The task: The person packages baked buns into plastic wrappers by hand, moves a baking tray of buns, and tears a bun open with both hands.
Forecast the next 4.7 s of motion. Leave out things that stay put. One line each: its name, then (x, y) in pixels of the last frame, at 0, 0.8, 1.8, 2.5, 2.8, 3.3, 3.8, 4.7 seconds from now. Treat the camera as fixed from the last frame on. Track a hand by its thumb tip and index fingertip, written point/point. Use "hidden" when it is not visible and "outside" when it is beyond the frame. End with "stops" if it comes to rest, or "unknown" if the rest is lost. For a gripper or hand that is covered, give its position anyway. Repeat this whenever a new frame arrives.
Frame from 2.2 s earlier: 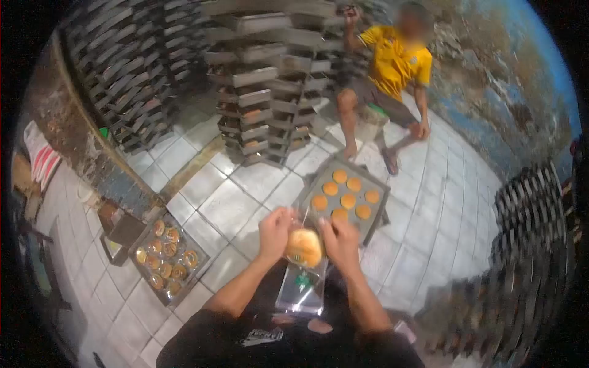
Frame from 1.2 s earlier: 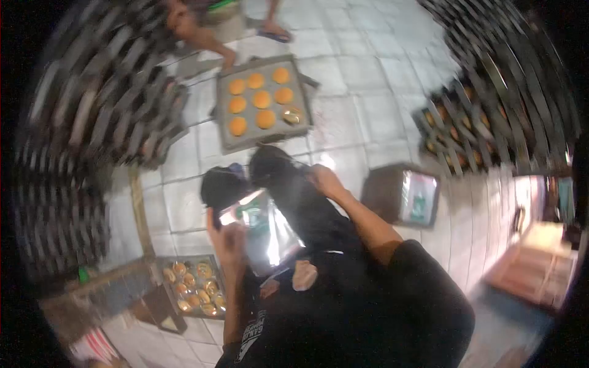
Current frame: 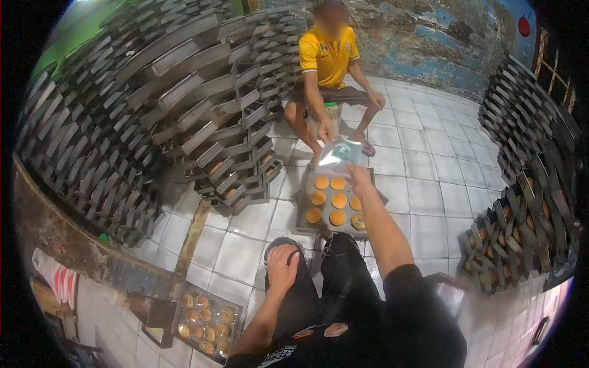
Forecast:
left hand: (298, 254)/(296, 250) (274, 255)/(280, 257) (321, 230)/(316, 225) (314, 221)/(307, 213) (316, 218)/(310, 212) (321, 226)/(317, 220) (316, 232)/(313, 225) (325, 242)/(351, 265)
right hand: (349, 162)/(347, 164) (372, 289)/(374, 287) (317, 242)/(321, 238) (320, 218)/(325, 204) (333, 171)/(338, 153) (336, 242)/(338, 234) (437, 276)/(438, 275) (379, 289)/(377, 285)

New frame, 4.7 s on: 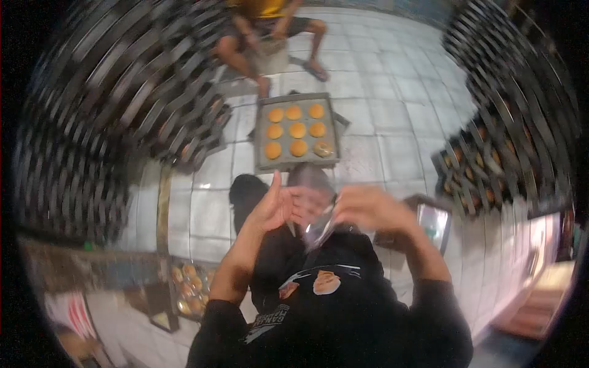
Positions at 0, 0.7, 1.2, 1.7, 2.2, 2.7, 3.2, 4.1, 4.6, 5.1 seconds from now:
round golden bun: (298, 148) (298, 148) (298, 148) (298, 148) (290, 153) (270, 197) (245, 196) (242, 176) (261, 205) (278, 197)
bunch of clear printed wrappers: (315, 213) (293, 216) (296, 243) stops
clear wrapper with green print: hidden hidden (294, 199) (220, 227) (221, 200) (258, 164) (234, 175) (247, 172) (267, 204) (279, 189)
left hand: (275, 172)/(312, 193) (269, 236)/(270, 237) (250, 214)/(247, 206) (225, 168)/(237, 175) (224, 169)/(230, 171) (235, 166)/(243, 167) (220, 190)/(235, 178) (203, 184)/(224, 167) (209, 194)/(222, 183) (213, 183)/(221, 187)
right hand: (347, 217)/(344, 212) (304, 224)/(305, 224) (296, 194)/(292, 194) (296, 145)/(302, 145) (284, 149)/(291, 142) (269, 193)/(260, 180) (247, 212)/(231, 197) (233, 218)/(233, 213) (242, 202)/(239, 193) (247, 164)/(254, 170)

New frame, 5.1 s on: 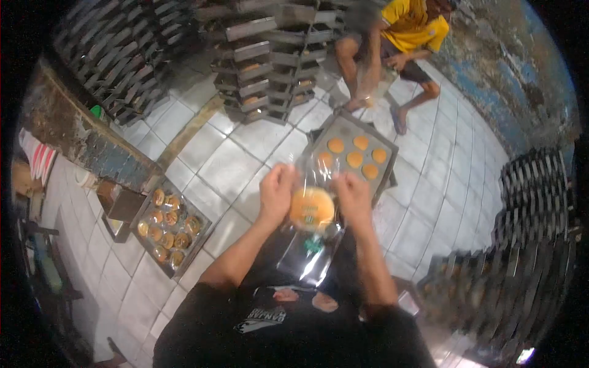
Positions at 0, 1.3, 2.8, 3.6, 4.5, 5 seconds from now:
round golden bun: (312, 209) (347, 178) stops
round golden bun: (325, 160) (325, 160) (323, 164) (350, 187) (294, 170) (284, 164)
bunch of clear printed wrappers: (308, 258) (324, 242) hidden (302, 253) stops
clear wrapper with green print: (313, 201) (347, 178) stops
clear wrapper with green print: hidden hidden (277, 260) (275, 163) (293, 164) (284, 163)
left hand: (292, 172)/(295, 181) (308, 249)/(307, 249) (285, 193)/(283, 196) (294, 162)/(298, 168) (299, 176)/(315, 171) (262, 157)/(287, 156)
right hand: (337, 182)/(337, 190) (334, 252)/(340, 241) (327, 154)/(330, 156) (362, 186)/(370, 172) (308, 210)/(311, 185) (296, 271)/(302, 268)

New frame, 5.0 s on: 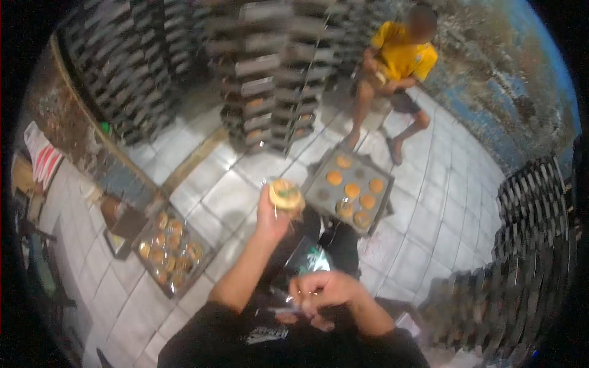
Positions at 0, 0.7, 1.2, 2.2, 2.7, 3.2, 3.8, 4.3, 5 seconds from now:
round golden bun: (285, 194) (319, 242) (311, 232) (324, 199) stops
round golden bun: (367, 201) (367, 201) (367, 201) (367, 201) (367, 201) (367, 201) (362, 192) (344, 227) (314, 212)
bunch of clear printed wrappers: (306, 264) (306, 264) (306, 264) (315, 276) (298, 286) stops
clear wrapper with green print: (285, 194) (320, 243) (311, 233) (324, 199) stops
clear wrapper with green print: hidden hidden hidden hidden (325, 247) (302, 202) (290, 200) (302, 193) (317, 206)
left hand: (267, 185)/(290, 185) (298, 201)/(303, 205) (284, 220)/(289, 221) (304, 268)/(302, 274) (295, 264)/(293, 249) (299, 203)/(299, 210) (290, 196)/(287, 201) (298, 191)/(301, 194) (302, 215)/(314, 209)
right hand: (298, 284)/(304, 281) (320, 212)/(325, 212) (324, 233)/(320, 238) (329, 275)/(332, 268) (355, 258)/(352, 257) (363, 233)/(363, 233) (359, 193)/(362, 193) (344, 236)/(351, 220) (318, 239)/(318, 218)

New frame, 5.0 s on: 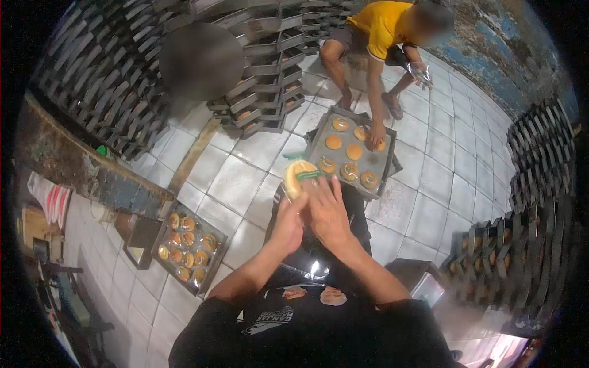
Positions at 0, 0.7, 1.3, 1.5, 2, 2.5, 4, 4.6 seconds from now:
round golden bun: (298, 178) (273, 168) (291, 205) (300, 203) (298, 181) (370, 153) (379, 155) (379, 155)
round golden bun: (354, 152) (354, 152) (354, 152) (354, 152) (354, 152) (354, 152) (348, 148) (318, 192)
clear wrapper with green print: (301, 171) (273, 168) (291, 205) (301, 203) (298, 181) (371, 153) (379, 155) (379, 155)
clear wrapper with green print: hidden hidden hidden hidden hidden (316, 237) (270, 168) (302, 159)
left hand: (288, 184)/(301, 176) (254, 163)/(278, 158) (273, 184)/(287, 179) (285, 180)/(296, 179) (266, 173)/(271, 179) (306, 215)/(300, 201) (283, 161)/(286, 169) (295, 160)/(298, 163)
right hand: (309, 206)/(303, 183) (291, 246)/(294, 243) (305, 210)/(308, 199) (316, 183)/(318, 184) (324, 170)/(326, 182) (369, 175)/(371, 173) (344, 149)/(354, 145) (327, 201)/(327, 184)

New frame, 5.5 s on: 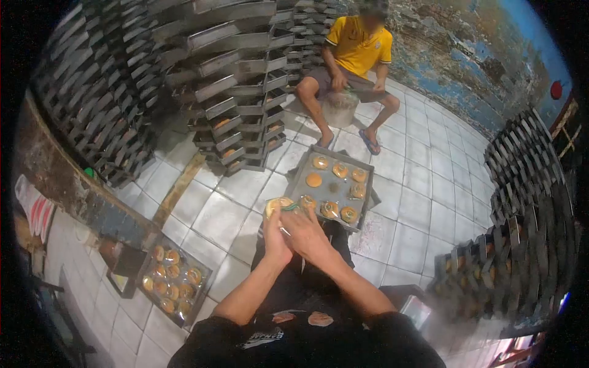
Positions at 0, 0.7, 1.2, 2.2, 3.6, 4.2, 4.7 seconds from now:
round golden bun: (279, 210) (267, 214) (294, 234) (336, 182) (322, 188) stops
clear wrapper with green print: (285, 208) (266, 213) (292, 234) (336, 182) (322, 188) stops
bunch of clear printed wrappers: hidden hidden hidden hidden (415, 303) (297, 246) (303, 271)
left hand: (270, 208)/(283, 202) (244, 204)/(264, 200) (263, 216)/(276, 215) (293, 221)/(292, 212) (293, 230)/(294, 226) (279, 249)/(290, 244) (290, 277)/(285, 281)
right hand: (288, 231)/(283, 218) (275, 266)/(283, 264) (296, 222)/(297, 220) (340, 214)/(348, 206) (422, 297)/(420, 298) (325, 258)/(330, 239) (321, 280)/(322, 272)

